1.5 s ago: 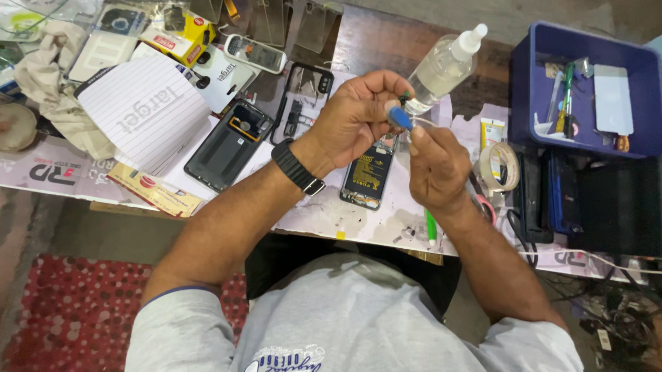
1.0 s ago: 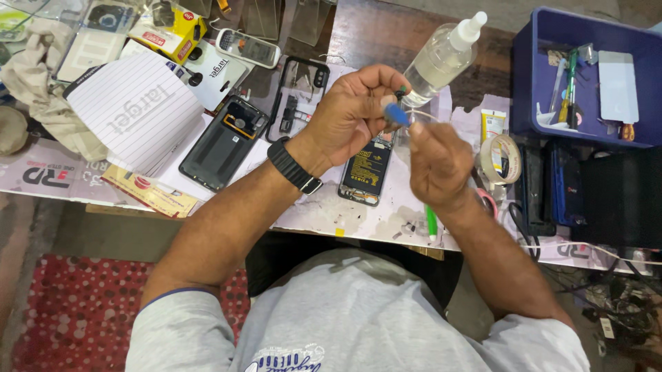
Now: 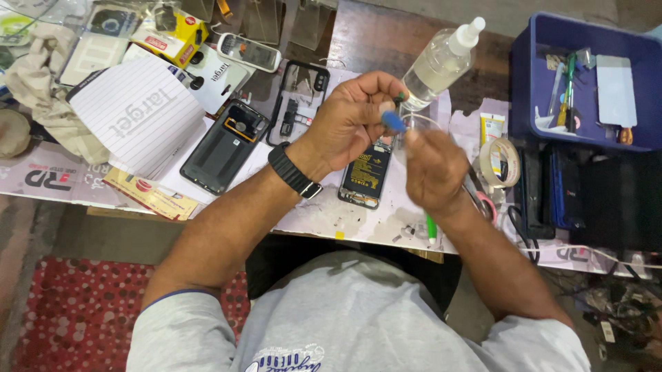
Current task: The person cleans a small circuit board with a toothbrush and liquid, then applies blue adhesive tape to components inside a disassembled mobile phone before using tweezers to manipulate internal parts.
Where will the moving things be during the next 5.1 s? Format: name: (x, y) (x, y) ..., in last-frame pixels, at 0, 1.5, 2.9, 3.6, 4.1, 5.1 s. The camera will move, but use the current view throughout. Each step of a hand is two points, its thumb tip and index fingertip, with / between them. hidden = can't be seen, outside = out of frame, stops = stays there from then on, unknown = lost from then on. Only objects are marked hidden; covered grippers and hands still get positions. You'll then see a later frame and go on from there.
blue toothbrush: (401, 127) (408, 129) (408, 120) (426, 121) (413, 141) (428, 129)
small green circuit board: (397, 104) (381, 99) (380, 107) (383, 111) (369, 122) (378, 127)
left hand: (388, 100)/(401, 89) (380, 100)/(381, 92) (381, 113)/(383, 93) (381, 114)/(379, 94) (362, 134)/(367, 131) (380, 137)/(381, 115)
right hand: (410, 140)/(411, 128) (418, 145)/(414, 127) (425, 145)/(418, 119) (388, 132)/(396, 121) (408, 153)/(413, 135) (386, 142)/(397, 127)

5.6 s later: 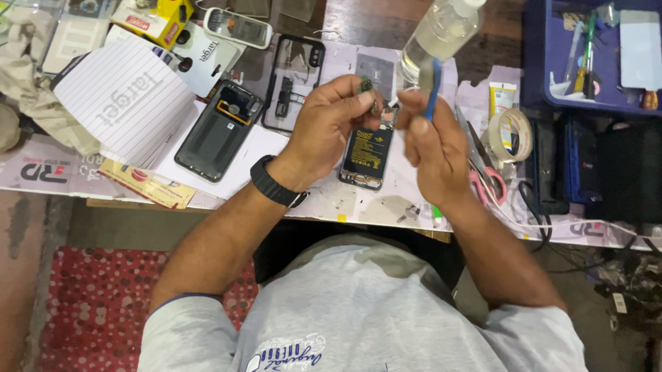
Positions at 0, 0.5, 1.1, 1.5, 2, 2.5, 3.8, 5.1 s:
blue toothbrush: (431, 101) (408, 138) (391, 140) (400, 133) (393, 138) (395, 140) (395, 141) (428, 139)
small green circuit board: (367, 91) (373, 114) (377, 114) (375, 117) (381, 114) (382, 114) (382, 115) (365, 118)
left hand: (368, 96)/(375, 101) (366, 113)/(380, 122) (366, 116)/(372, 131) (369, 115)/(370, 130) (371, 117)/(373, 134) (371, 117)/(373, 133) (369, 117)/(374, 132) (359, 125)/(367, 129)
right hand: (412, 124)/(410, 96) (415, 150)/(413, 121) (416, 146)/(396, 133) (413, 143)/(401, 131) (411, 142)/(399, 131) (410, 143)/(400, 132) (413, 144)/(403, 133) (417, 155)/(425, 128)

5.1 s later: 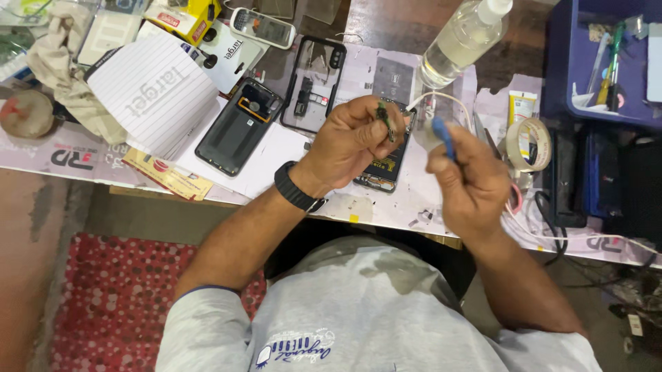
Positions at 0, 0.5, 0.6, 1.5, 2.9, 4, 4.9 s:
blue toothbrush: (447, 143) (437, 156) (436, 155) (430, 146) (420, 135) (426, 129) (439, 131)
small green circuit board: (386, 120) (391, 142) (392, 141) (391, 138) (377, 119) (383, 123) (381, 137)
left hand: (379, 126)/(386, 130) (391, 154)/(398, 142) (390, 154)/(398, 143) (394, 150)/(401, 126) (373, 117)/(374, 123) (382, 125)/(384, 126) (381, 140)/(379, 145)
right hand: (435, 158)/(445, 132) (404, 157)/(412, 153) (404, 158)/(411, 154) (417, 155)/(409, 148) (423, 149)/(425, 124) (421, 140)/(426, 118) (432, 145)/(435, 121)

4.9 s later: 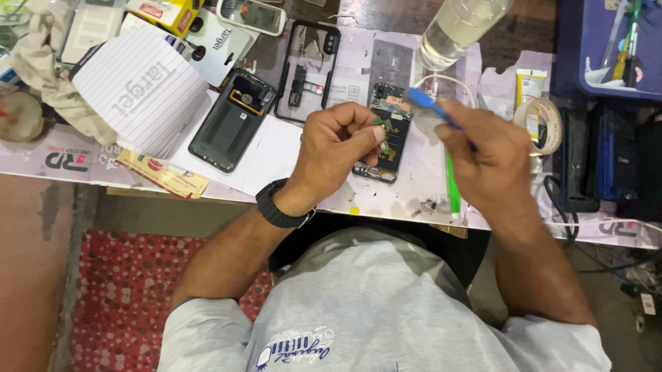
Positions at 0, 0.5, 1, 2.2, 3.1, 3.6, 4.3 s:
blue toothbrush: (443, 116) (415, 132) (410, 131) (426, 128) (418, 125) (415, 123) (410, 127)
small green circuit board: (379, 126) (375, 119) (372, 120) (388, 116) (383, 118) (374, 117) (376, 120)
right hand: (436, 132)/(438, 106) (421, 143)/(427, 127) (417, 139)/(420, 124) (431, 140)/(437, 123) (425, 137)/(428, 122) stops

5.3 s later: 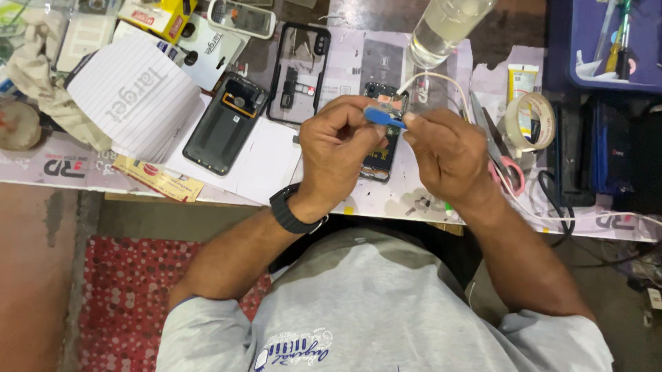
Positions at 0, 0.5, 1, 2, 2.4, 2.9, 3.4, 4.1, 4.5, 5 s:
blue toothbrush: (399, 124) (404, 132) (430, 151) (420, 195) (425, 204) (422, 201) (438, 178) (425, 143) (425, 134) (491, 105)
small green circuit board: (374, 124) (369, 125) (392, 157) (405, 159) (403, 169) (400, 166) (357, 128) (339, 133) (328, 124) hidden
left hand: (377, 128)/(370, 139) (373, 130)/(372, 134) (388, 158)/(381, 162) (388, 156)/(399, 147) (392, 175)/(404, 147) (390, 172)/(397, 154) (348, 133)/(351, 120) (331, 135)/(336, 123) (322, 120)/(326, 111) (395, 78)/(398, 64)
right hand: (414, 133)/(418, 120) (411, 138)/(415, 124) (412, 170)/(413, 158) (423, 158)/(423, 149) (418, 162)/(424, 159) (419, 161)/(421, 154) (441, 191)/(446, 176) (421, 158)/(428, 134) (422, 152)/(430, 127) (480, 114)/(499, 79)

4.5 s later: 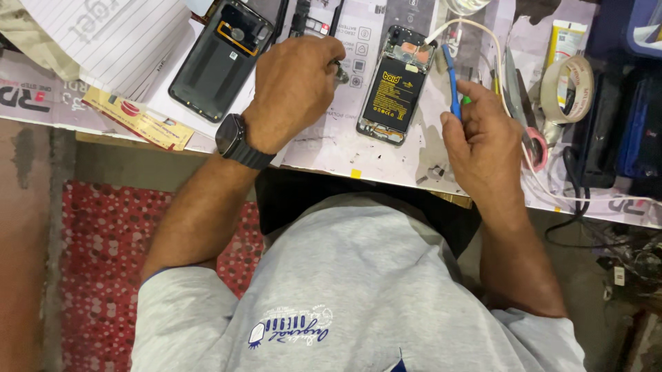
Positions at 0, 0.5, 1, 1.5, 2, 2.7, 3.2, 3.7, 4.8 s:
blue toothbrush: (454, 93) (545, 62) (610, 23) (609, 21) (597, 18) (586, 18) (572, 23) (555, 21) (500, 134)
small green circuit board: (340, 73) hidden hidden hidden hidden hidden hidden hidden (346, 99)
clear spray bottle with white nozzle: (468, 4) (468, 4) outside outside outside outside outside outside (471, 34)
left hand: (334, 67)/(339, 56) (437, 15)/outside outside outside outside outside outside outside (337, 77)/(342, 58)
right hand: (448, 115)/(460, 85) (530, 72)/(561, 28) (611, 17)/outside (619, 9)/outside (589, 28)/outside (581, 29)/outside (568, 27)/outside (554, 25)/outside (508, 139)/(503, 109)

